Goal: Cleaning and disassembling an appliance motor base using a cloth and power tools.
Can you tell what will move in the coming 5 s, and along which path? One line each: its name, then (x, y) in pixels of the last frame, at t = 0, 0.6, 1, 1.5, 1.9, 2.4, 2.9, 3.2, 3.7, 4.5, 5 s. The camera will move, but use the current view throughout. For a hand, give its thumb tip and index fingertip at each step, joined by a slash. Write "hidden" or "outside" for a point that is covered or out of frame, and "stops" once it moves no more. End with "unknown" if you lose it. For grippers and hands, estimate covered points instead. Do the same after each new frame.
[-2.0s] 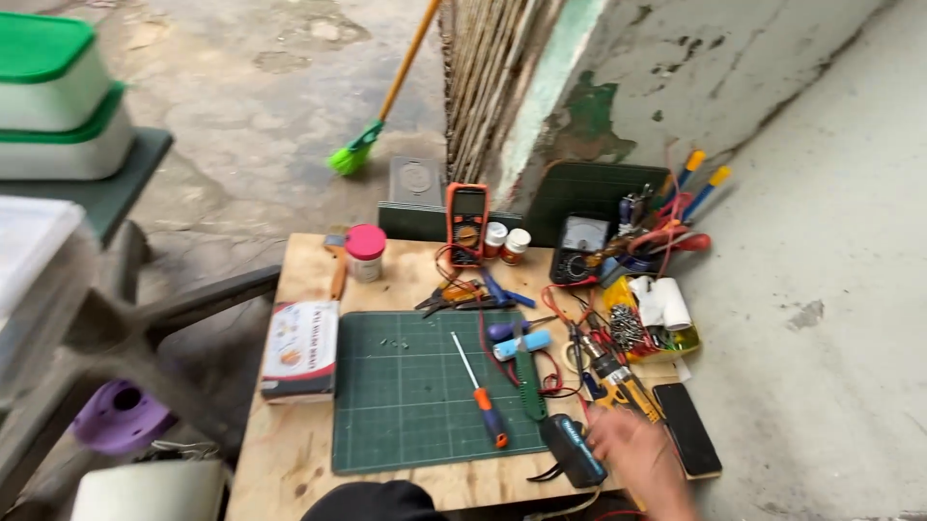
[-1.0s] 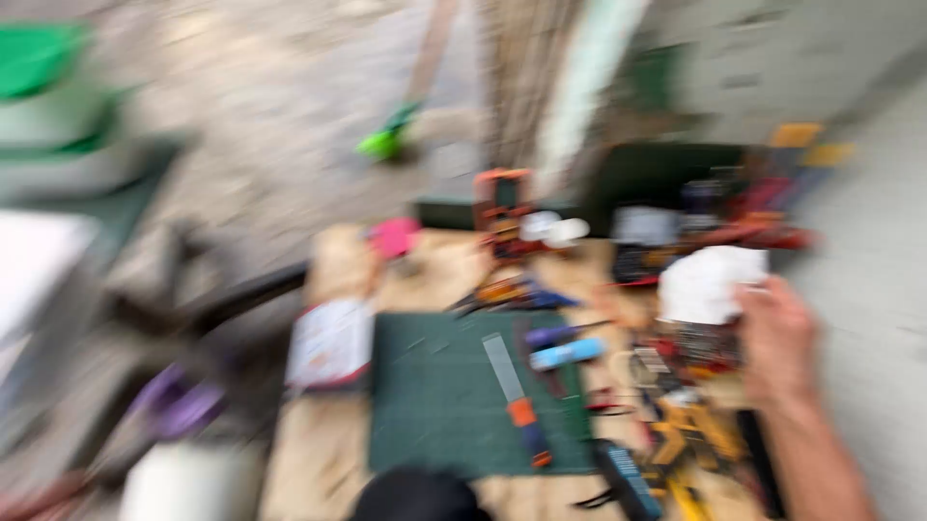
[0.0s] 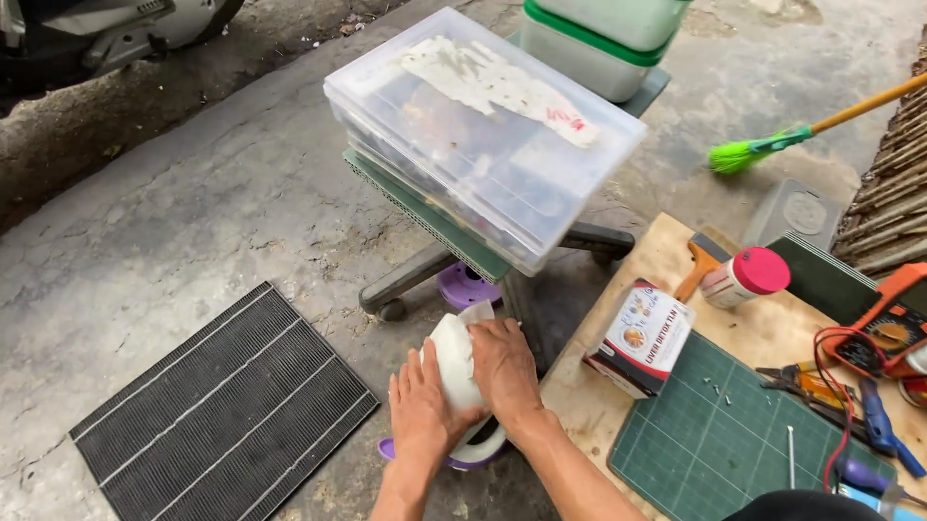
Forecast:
white tissue: (478, 314) (488, 347) (497, 363) (500, 363) (467, 401) (468, 391) (469, 388) (462, 383) (416, 479) (435, 491) (380, 486)
white electric kettle with purple lid: (458, 373) (463, 374) (450, 389) (453, 390) (401, 402) (404, 401) (406, 387) (386, 395) (419, 420) (417, 439) (415, 436)
left hand: (487, 411)/(427, 343) (484, 409)/(424, 346) (424, 473)/(396, 459) (410, 479)/(404, 471) outside/(289, 508) (371, 516)/(309, 511) (377, 457)/(312, 446) (257, 503)/(272, 485) (332, 495)/(393, 444) (357, 429)/(355, 395) (344, 443)/(352, 402)
right hand: (479, 340)/(471, 331) (500, 350)/(493, 339) (510, 359)/(504, 352) (513, 359)/(509, 361) (482, 392)/(483, 401) (468, 400)/(458, 396) (470, 393)/(463, 399) (466, 380)/(470, 370) (428, 478)/(425, 475) (443, 477)/(437, 472) (424, 474)/(411, 487)

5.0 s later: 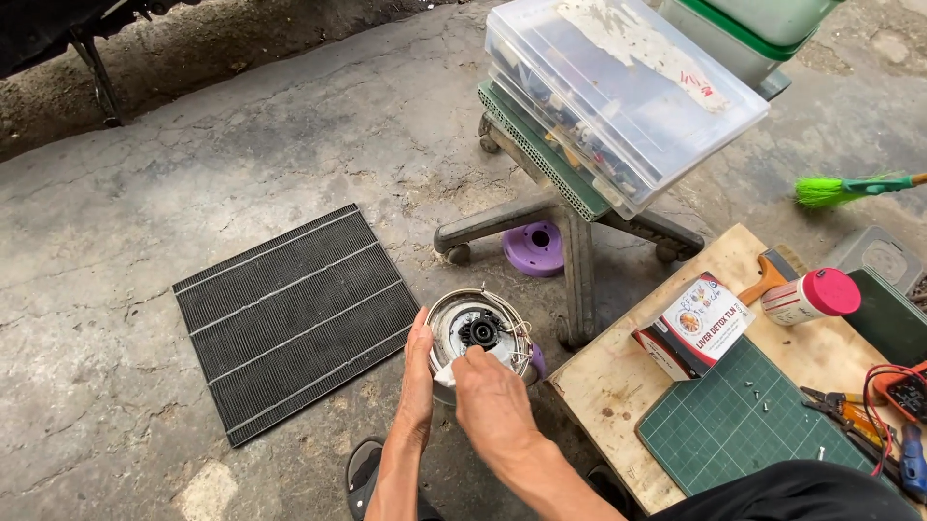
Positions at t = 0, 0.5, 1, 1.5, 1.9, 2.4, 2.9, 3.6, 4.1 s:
white tissue: (446, 373) (445, 367) (442, 346) (438, 340) (439, 311) (453, 309) (476, 310) (473, 319) (488, 316)
white electric kettle with purple lid: (479, 344) (479, 346) (478, 343) (478, 343) (474, 348) (476, 347) (489, 354) stops
left hand: (425, 328)/(427, 307) (427, 331)/(432, 308) (428, 328)/(434, 306) (472, 377)/(426, 319) (474, 375)/(423, 322) (472, 371)/(426, 321) (463, 376)/(437, 321) (449, 320)/(453, 307) (445, 324)/(450, 309)
right hand: (477, 382)/(464, 389) (473, 372)/(457, 377) (453, 344)/(453, 344) (455, 337)/(453, 342) (467, 312)/(461, 327) (471, 302)/(471, 300) (493, 304)/(494, 300) (480, 313)/(463, 317) (497, 301)/(488, 305)

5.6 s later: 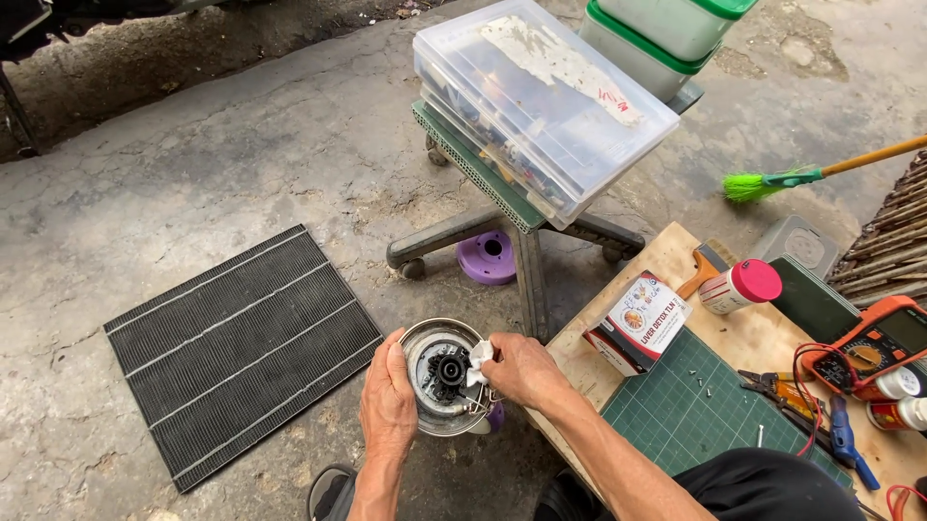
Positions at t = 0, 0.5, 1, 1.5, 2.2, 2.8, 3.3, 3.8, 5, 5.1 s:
white tissue: (479, 362) (534, 308) (525, 341) (493, 426) (476, 424) (477, 407) (442, 428) (483, 424) (480, 438) (474, 435)
white electric kettle with purple lid: (443, 376) (446, 373) (439, 374) (440, 372) (443, 376) (442, 374) (441, 376) (441, 380) (425, 405) (420, 401)
left hand: (393, 351)/(402, 333) (388, 360)/(393, 340) (380, 366)/(378, 348) (380, 366)/(379, 347) (384, 368)/(385, 351) (383, 369)/(383, 355) (381, 375)/(383, 359) (382, 375)/(384, 357) (489, 390)/(482, 381) (483, 394)/(484, 381)
right hand: (484, 366)/(487, 371) (540, 307)/(539, 296) (547, 337)/(549, 321) (494, 415)/(492, 411) (468, 446)/(475, 428) (474, 420)/(478, 423) (443, 430)/(447, 432) (476, 425)/(479, 424) stops

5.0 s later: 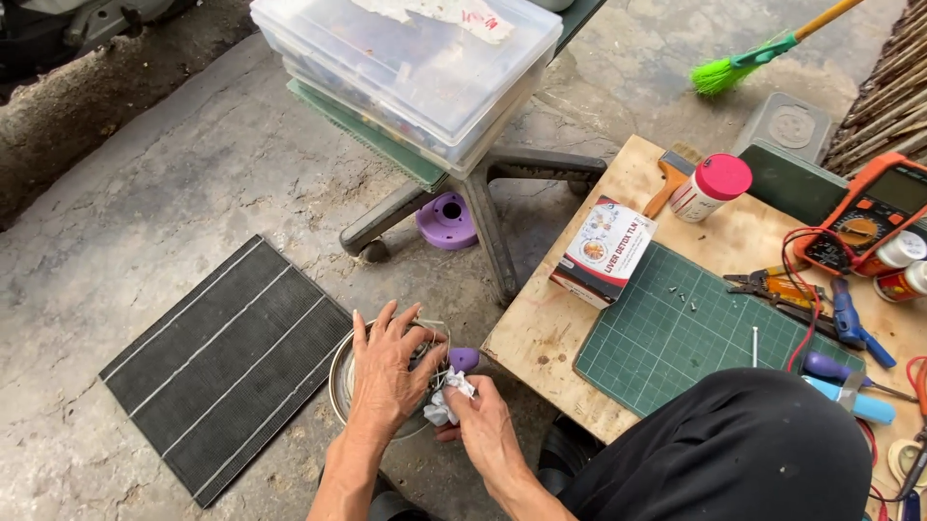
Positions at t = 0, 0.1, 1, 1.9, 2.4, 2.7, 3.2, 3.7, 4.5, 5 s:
white tissue: (449, 398) (442, 397) (476, 376) (436, 393) (437, 395) (444, 396) (447, 400) stops
white electric kettle with purple lid: (385, 379) (379, 376) (408, 343) (389, 372) stops
left hand: (445, 351)/(440, 344) (440, 355)/(439, 343) (400, 420)/(424, 398) (337, 343)/(343, 332) (324, 367)/(332, 351) stops
right hand: (448, 384)/(454, 381) (441, 381)/(446, 380) (491, 367)/(490, 355) (432, 398)/(435, 397) (429, 393)/(429, 383) (433, 389)/(430, 379) (437, 386)/(434, 387) (435, 389)/(429, 388) (425, 382)/(434, 392) (428, 383)/(427, 393)

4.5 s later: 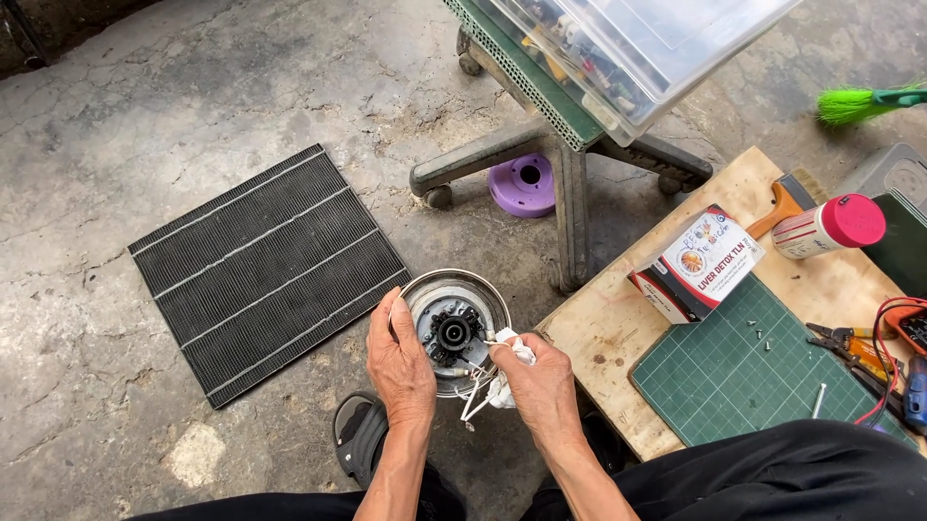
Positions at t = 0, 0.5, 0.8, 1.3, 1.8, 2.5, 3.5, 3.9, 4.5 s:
white tissue: (507, 372) (509, 377) (523, 386) (513, 401) (529, 403) (513, 396) (531, 371) (514, 351) (544, 394)
right hand: (494, 350)/(502, 363) (499, 352)/(494, 362) (513, 362)/(508, 369) (496, 400)/(497, 392) (509, 372)/(505, 382) (491, 353)/(503, 372) (534, 353)/(534, 315) (500, 347)/(494, 337) (525, 344)/(523, 349)

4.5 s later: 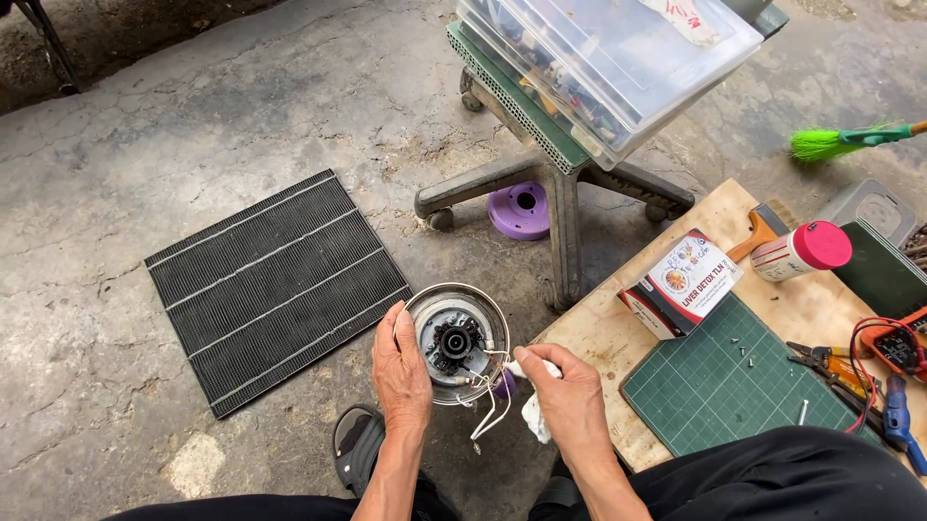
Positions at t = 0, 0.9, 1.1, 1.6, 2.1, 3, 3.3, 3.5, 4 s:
white tissue: (536, 401) (540, 408) (542, 413) hidden hidden hidden (571, 359) (639, 316) (671, 354)
white electric kettle with purple lid: (455, 344) (452, 344) (453, 343) (453, 344) (455, 343) (455, 343) (454, 340) (459, 337) (464, 326)
left hand: (400, 320)/(402, 303) (398, 320)/(400, 303) (398, 320)/(400, 303) (399, 319)/(402, 303) (400, 318)/(404, 302) (429, 321)/(406, 300) (429, 320)/(404, 299) (434, 319)/(411, 300) (435, 312)/(406, 293)
right hand: (519, 353)/(516, 358) (527, 356)/(518, 353) (524, 355)/(514, 357) (501, 389)/(476, 357) (496, 390)/(472, 358) (495, 390)/(475, 359) (563, 332)/(555, 326) (621, 315)/(643, 299) outside

